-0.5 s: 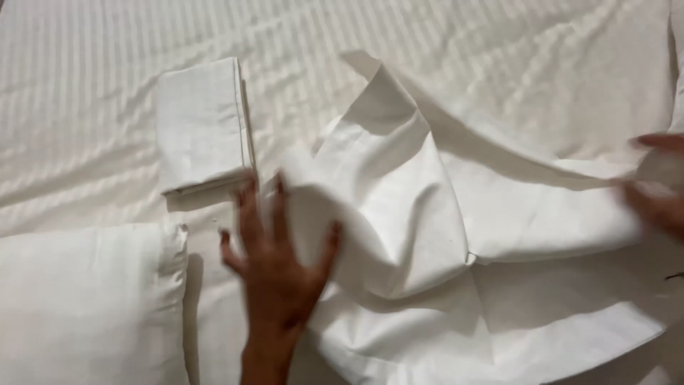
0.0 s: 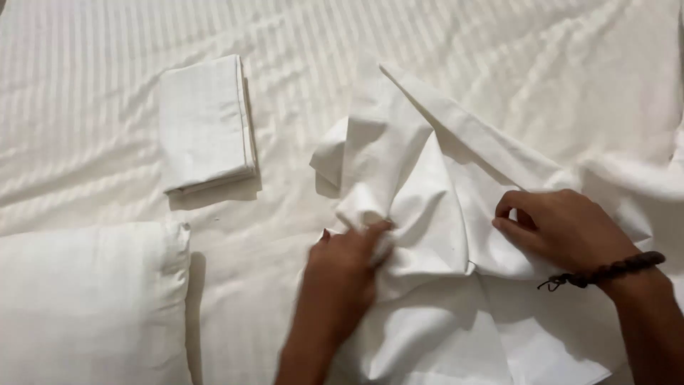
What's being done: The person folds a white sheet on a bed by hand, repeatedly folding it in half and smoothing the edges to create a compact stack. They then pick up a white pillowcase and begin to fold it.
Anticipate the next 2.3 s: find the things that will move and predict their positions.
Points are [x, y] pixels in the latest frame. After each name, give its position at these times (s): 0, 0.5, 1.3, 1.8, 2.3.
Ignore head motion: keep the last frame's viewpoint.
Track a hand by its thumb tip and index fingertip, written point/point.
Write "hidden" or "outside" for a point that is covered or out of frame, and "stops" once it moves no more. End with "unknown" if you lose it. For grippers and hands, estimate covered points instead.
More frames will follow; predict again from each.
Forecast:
unfolded white pillowcase: [465, 246] [447, 236] [453, 227] [459, 212] [470, 230]
left hand: [388, 251]/[387, 223] [386, 263]/[333, 222] [325, 246]/[327, 215] [278, 234]/[271, 209] [354, 188]/[290, 153]
right hand: [496, 227]/[505, 209] [498, 241]/[498, 178] [555, 183]/[565, 176] unknown

